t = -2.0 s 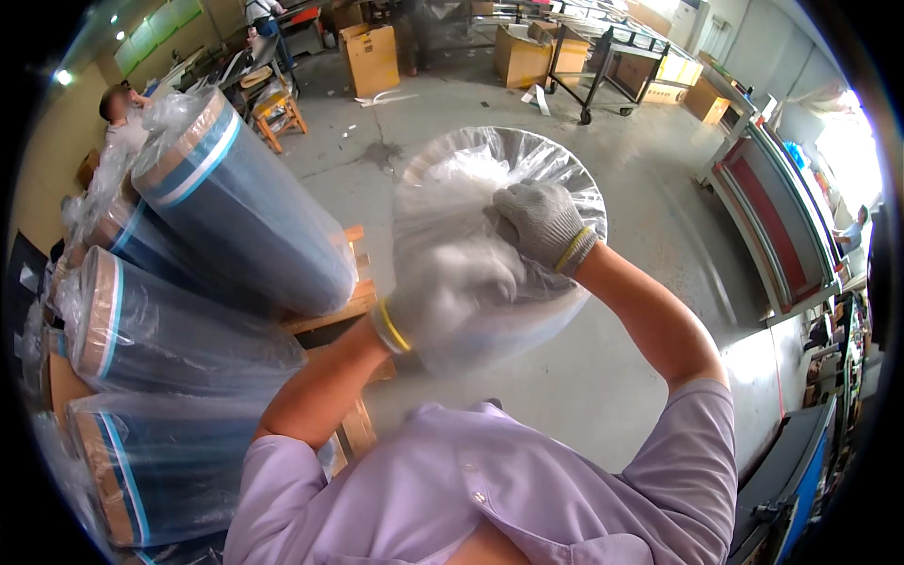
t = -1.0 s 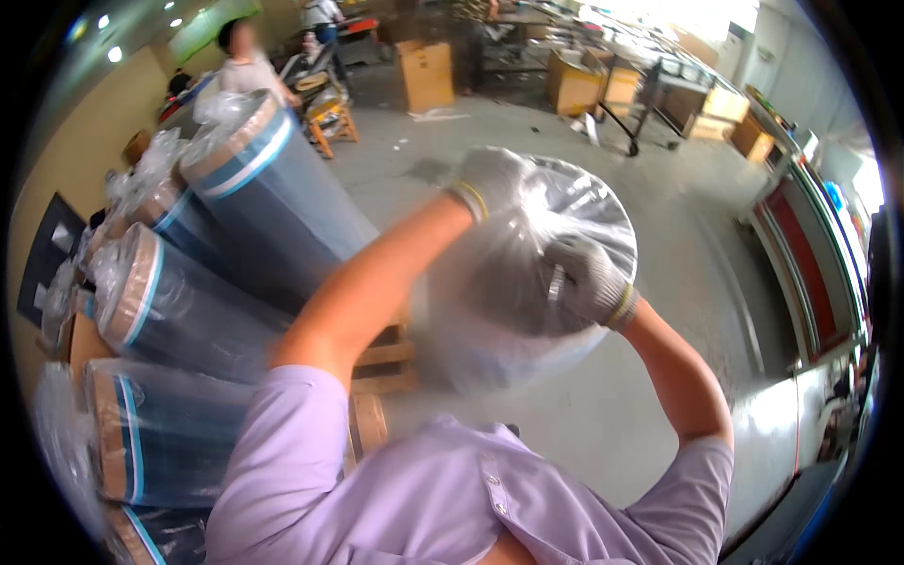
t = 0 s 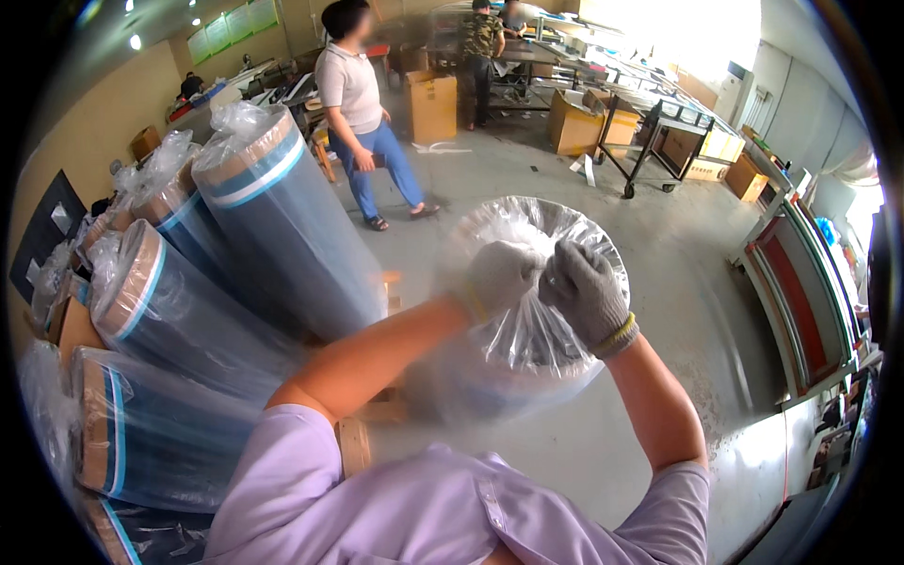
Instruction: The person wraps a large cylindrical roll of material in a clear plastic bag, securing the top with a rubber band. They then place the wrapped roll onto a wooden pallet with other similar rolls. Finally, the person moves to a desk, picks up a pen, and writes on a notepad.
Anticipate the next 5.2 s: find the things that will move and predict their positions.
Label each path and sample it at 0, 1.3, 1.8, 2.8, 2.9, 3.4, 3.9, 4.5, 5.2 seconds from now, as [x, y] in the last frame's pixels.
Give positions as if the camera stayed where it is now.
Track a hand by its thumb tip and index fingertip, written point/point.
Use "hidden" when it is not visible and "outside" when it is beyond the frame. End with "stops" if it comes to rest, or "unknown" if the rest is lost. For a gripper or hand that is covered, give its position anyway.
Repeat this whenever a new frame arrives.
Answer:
large blue roll wrapped in clear plastic bag: [520, 311] [519, 323] [522, 317] [520, 344] [515, 346] [547, 341] [534, 356] [525, 348] [538, 330]
left hand: [534, 270]/[537, 267] [529, 240]/[533, 228] [494, 254]/[498, 241] [485, 341]/[452, 341] [462, 348]/[437, 351] [477, 285]/[485, 270] [526, 362]/[515, 354] [419, 299]/[419, 312] [468, 335]/[470, 341]
right hand: [563, 244]/[562, 273] [540, 248]/[536, 243] [565, 252]/[562, 249] [585, 358]/[597, 332] [563, 385]/[580, 363] [519, 399]/[525, 364] [553, 392]/[577, 354] [536, 369]/[589, 318] [609, 362]/[606, 370]

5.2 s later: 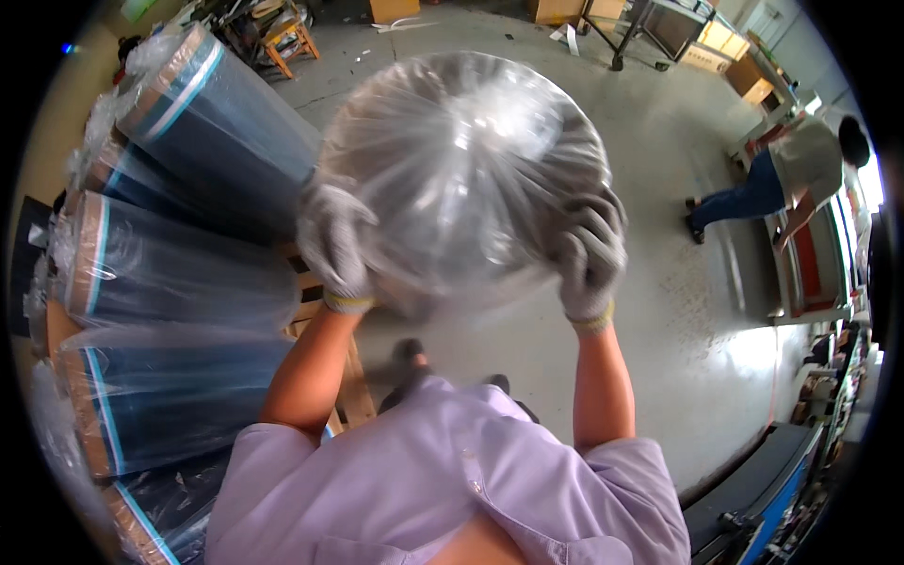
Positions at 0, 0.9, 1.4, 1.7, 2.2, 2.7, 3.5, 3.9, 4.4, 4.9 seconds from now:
large blue roll wrapped in clear plastic bag: [459, 191] [608, 313] [599, 300] [585, 284] [583, 298] [575, 294] [413, 276] [196, 235] [209, 182] [194, 197]
left hand: [353, 207]/[370, 213] [745, 387]/[745, 381] [739, 366]/[735, 362] [725, 338]/[727, 334] [720, 354]/[722, 350] [701, 361]/[703, 356] [324, 300]/[315, 274] [122, 187]/[114, 190] [113, 136]/[117, 138] [100, 173]/[105, 171]
right hand: [570, 237]/[566, 247] [719, 389]/[715, 385] [698, 372]/[699, 370] [687, 359]/[692, 355] [674, 375]/[684, 368] [668, 367]/[673, 360] [571, 266]/[544, 218] [190, 129]/[172, 102] [178, 108]/[179, 83] [153, 155]/[159, 121]

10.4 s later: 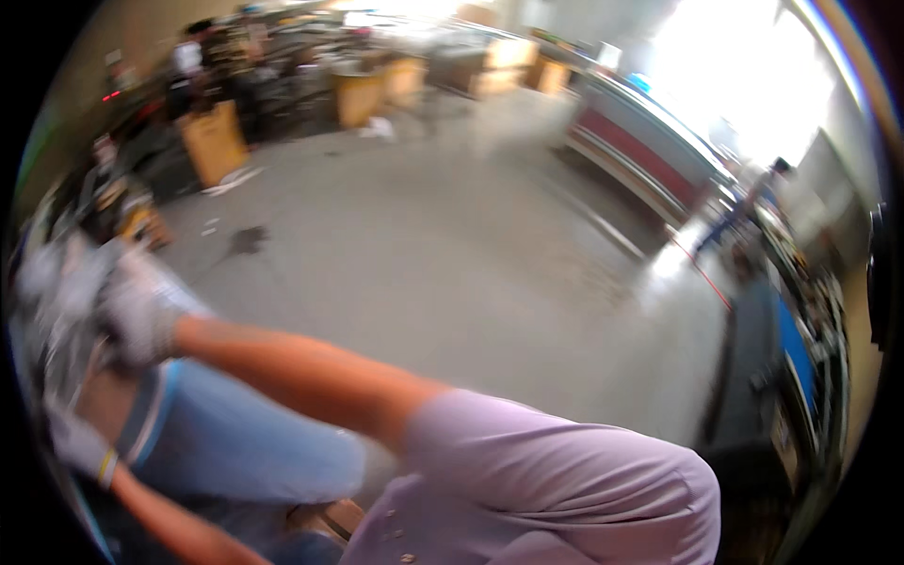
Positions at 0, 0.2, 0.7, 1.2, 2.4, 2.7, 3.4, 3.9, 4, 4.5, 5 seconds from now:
large blue roll wrapped in clear plastic bag: [212, 410] [181, 398] [173, 423] [175, 414] [210, 409] [192, 408] [207, 413] [203, 404] [201, 401] [194, 493] [175, 439]
right hand: [115, 363]/[119, 338] [114, 357]/[123, 327] [106, 368]/[111, 336] [104, 370]/[113, 337] [102, 357]/[104, 336] [107, 311]/[106, 296] [93, 258]/[106, 262] [113, 213]/[118, 232] [96, 234]/[103, 248] unknown

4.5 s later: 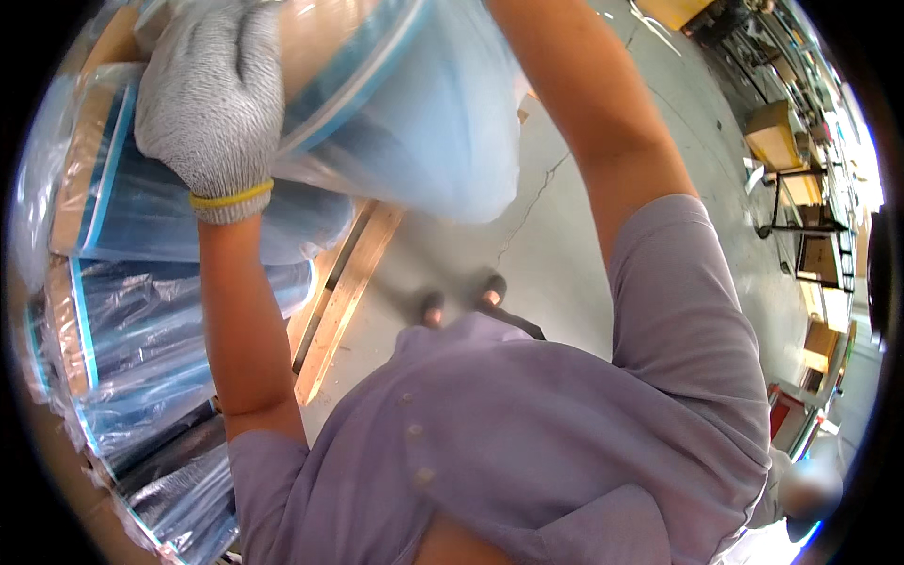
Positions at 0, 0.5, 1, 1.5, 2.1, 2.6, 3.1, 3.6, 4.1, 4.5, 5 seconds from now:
large blue roll wrapped in clear plastic bag: [381, 92] [449, 60] [402, 41] [435, 34] [406, 29] [357, 57] [387, 64] [364, 46] [385, 24] [370, 37] [384, 35]
left hand: [255, 28]/[239, 17] outside outside outside outside outside outside outside outside outside outside

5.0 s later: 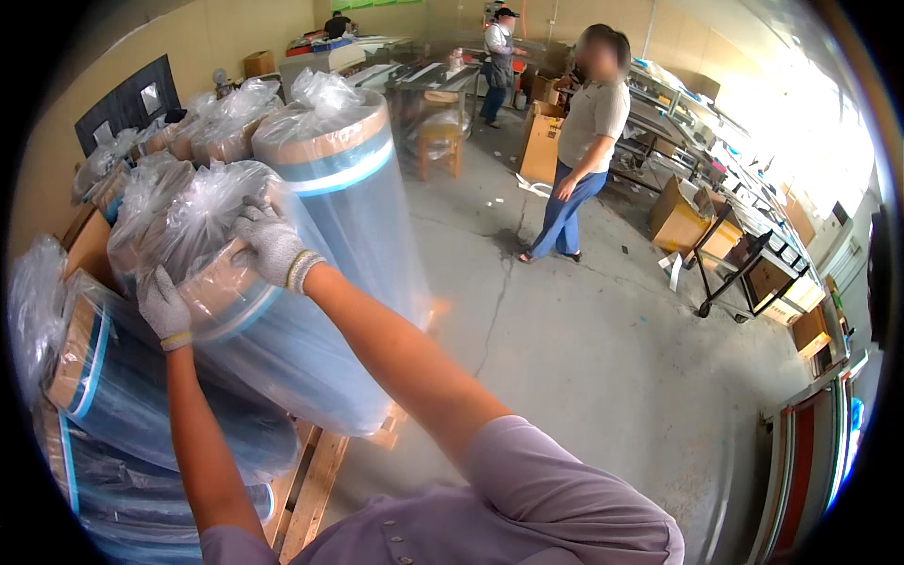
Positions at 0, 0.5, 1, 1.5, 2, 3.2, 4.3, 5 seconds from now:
left hand: [158, 269]/[155, 263] [184, 288]/[174, 281] [214, 273]/[194, 279] [222, 268]/[199, 251] [219, 311]/[191, 295] [370, 125]/[353, 115] [310, 155]/[285, 137] [166, 288]/[158, 289]
right hand: [239, 268]/[232, 236] [239, 291]/[239, 233] [247, 268]/[252, 211] [278, 248]/[269, 199] [581, 486]/[583, 485] [589, 443]/[595, 443] [602, 368]/[605, 374] [571, 332]/[574, 337]

